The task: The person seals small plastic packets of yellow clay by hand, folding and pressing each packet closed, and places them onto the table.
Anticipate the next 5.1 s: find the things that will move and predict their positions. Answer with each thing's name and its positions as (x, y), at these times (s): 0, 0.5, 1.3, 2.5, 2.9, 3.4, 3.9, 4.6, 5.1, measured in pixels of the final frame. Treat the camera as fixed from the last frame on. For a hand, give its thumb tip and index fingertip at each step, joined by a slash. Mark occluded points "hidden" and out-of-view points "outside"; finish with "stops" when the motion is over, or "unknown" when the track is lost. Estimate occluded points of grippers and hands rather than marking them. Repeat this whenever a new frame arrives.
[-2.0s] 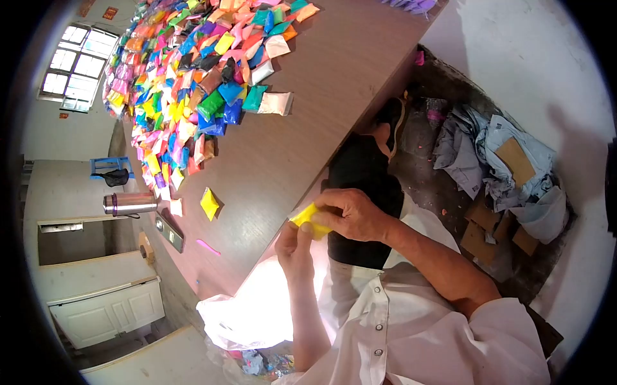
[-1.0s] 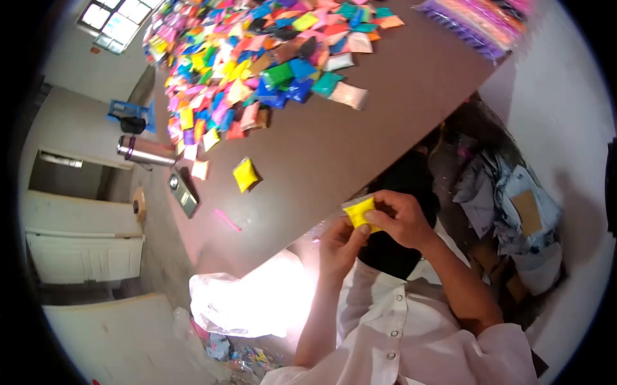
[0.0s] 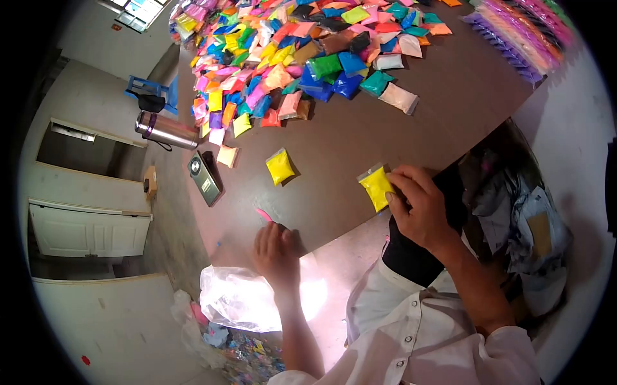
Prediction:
yellow clay packet: (377, 188) (379, 187) (388, 194) (388, 194) (389, 195) (390, 197) (393, 197) (411, 188) (410, 189)
pink plastic clay tool: (265, 217) (328, 219) (331, 206) (365, 175) (359, 178) (348, 186) (349, 189) (381, 177) (374, 178)
left hand: (287, 232)/(277, 225) (333, 247)/(331, 237) (329, 220)/(327, 215) (363, 181)/(354, 185) (356, 183)/(347, 187) (346, 195)/(338, 203) (347, 200)/(339, 207) (381, 180)/(370, 188) (372, 186)/(365, 192)
right hand: (391, 195)/(393, 176) (390, 212)/(389, 190) (401, 212)/(397, 196) (402, 215)/(396, 200) (402, 215)/(398, 199) (401, 216)/(398, 199) (400, 213)/(404, 199) (415, 203)/(420, 184) (417, 202)/(422, 190)

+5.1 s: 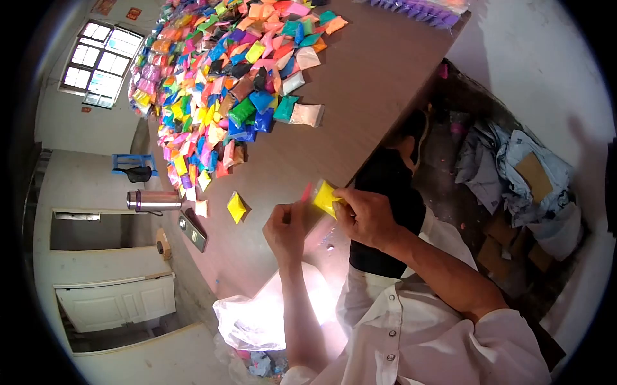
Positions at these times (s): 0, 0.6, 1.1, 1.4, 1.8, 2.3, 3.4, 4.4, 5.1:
yellow clay packet: (325, 197) (325, 198) (325, 199) (325, 198) (323, 198) (317, 203) (305, 206) (300, 207) (257, 197)
pink plastic clay tool: (307, 193) (314, 190) (318, 204) (307, 204) (305, 205) (307, 200) (289, 211) (262, 224) (219, 240)
left hand: (298, 203)/(296, 210) (305, 201)/(303, 207) (310, 211)/(306, 218) (300, 213)/(299, 222) (299, 217)/(298, 226) (298, 209)/(296, 218) (285, 221)/(284, 229) (263, 234)/(264, 239) (218, 249)/(226, 254)
right hand: (336, 207)/(337, 194) (337, 206)/(339, 196) (337, 202)/(339, 193) (336, 202)/(340, 196) (336, 202)/(336, 193) (333, 216)/(327, 203) (320, 213)/(317, 200) (315, 216)/(311, 204) (270, 198)/(262, 189)

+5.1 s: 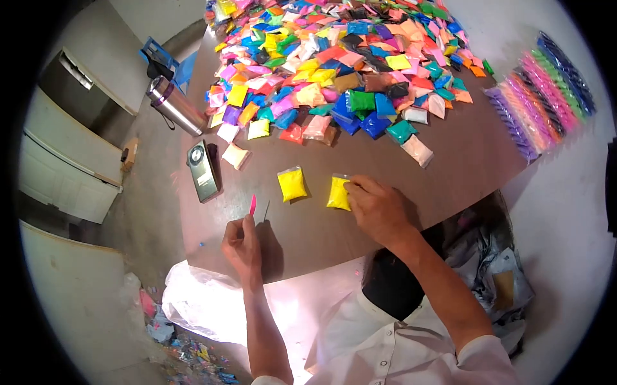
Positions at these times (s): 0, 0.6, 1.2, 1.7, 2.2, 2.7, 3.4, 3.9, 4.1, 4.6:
yellow clay packet: (339, 193) (314, 178) (287, 190) (283, 191) stops
yellow clay packet: (292, 184) (292, 184) (265, 193) stops
right hand: (354, 202)/(350, 188) (314, 192)/(312, 171) (285, 203)/(283, 182) (283, 207)/(280, 184) (284, 206)/(280, 182) (285, 206)/(283, 177) (290, 206)/(290, 176) (293, 200)/(293, 176) (305, 174)/(302, 158) (323, 80)/(320, 70)

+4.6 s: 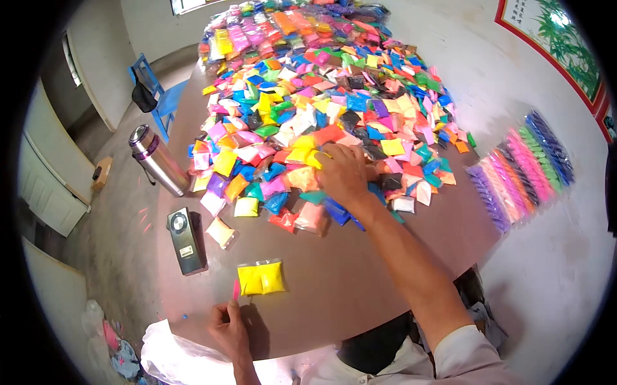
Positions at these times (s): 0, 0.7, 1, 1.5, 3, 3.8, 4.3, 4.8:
yellow clay packet: (315, 159) (348, 283) (352, 299) (354, 317) (356, 310) (360, 304) (358, 312) (356, 316)
pink plastic clay tool: (236, 292) (232, 293) (243, 321) stops
left hand: (230, 301)/(234, 310) (233, 309)/(235, 314) (250, 326)/(243, 325) (354, 310)/(354, 317) (360, 313)/(359, 308) (370, 314)/(365, 306) (363, 313)/(361, 310) (360, 314)/(359, 310)
right hand: (321, 169)/(320, 158) (365, 290)/(363, 288) (365, 314)/(369, 306) (373, 334)/(379, 329) (377, 312)/(376, 305) (378, 309)/(378, 300) (377, 314)/(376, 306) (378, 315)/(375, 309)

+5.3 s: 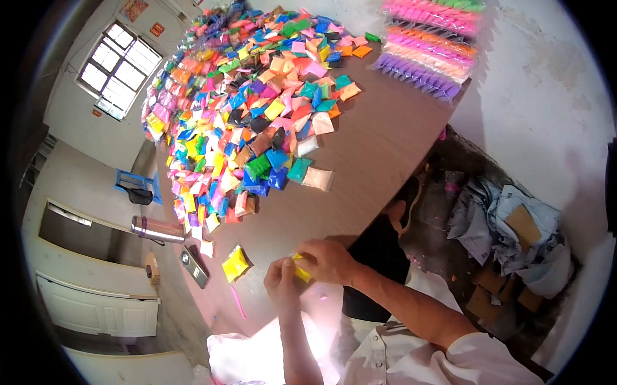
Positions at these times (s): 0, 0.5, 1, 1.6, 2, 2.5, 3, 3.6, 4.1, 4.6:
yellow clay packet: (301, 269) (300, 265) (297, 263) (295, 260) (293, 256) (303, 262) (344, 272) (352, 288) (346, 292) (345, 299)
left hand: (286, 260)/(291, 261) (286, 262)/(290, 261) (289, 262)/(294, 259) (292, 262)/(295, 258) (298, 262)/(299, 257) (312, 271)/(309, 265) (345, 296)/(338, 289) (346, 297)/(345, 292) (339, 291)/(339, 288) (331, 289)/(333, 290)
right hand: (301, 259)/(302, 255) (301, 261)/(297, 253) (300, 263)/(296, 252) (301, 261)/(298, 249) (302, 257)/(297, 246) (313, 266)/(310, 254) (344, 285)/(343, 269) (360, 285)/(352, 277) (351, 288)/(347, 283) (346, 286)/(345, 286)

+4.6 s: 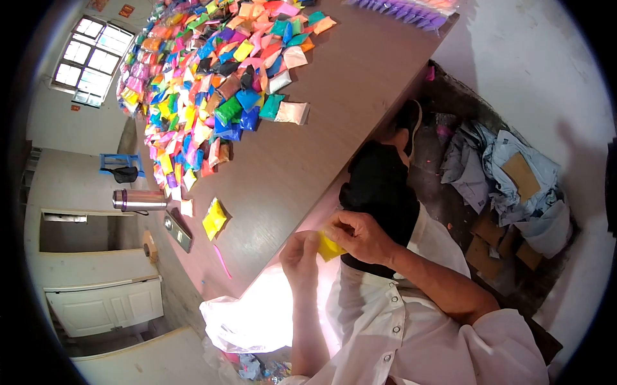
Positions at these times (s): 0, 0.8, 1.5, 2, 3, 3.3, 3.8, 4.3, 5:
right hand: (329, 231)/(329, 231) (323, 246)/(328, 236) (328, 257)/(326, 245) (330, 251)/(327, 243) (325, 260)/(325, 242) (328, 259)/(330, 244) (330, 251)/(329, 240) (329, 244)/(331, 241) (331, 240)/(327, 236)

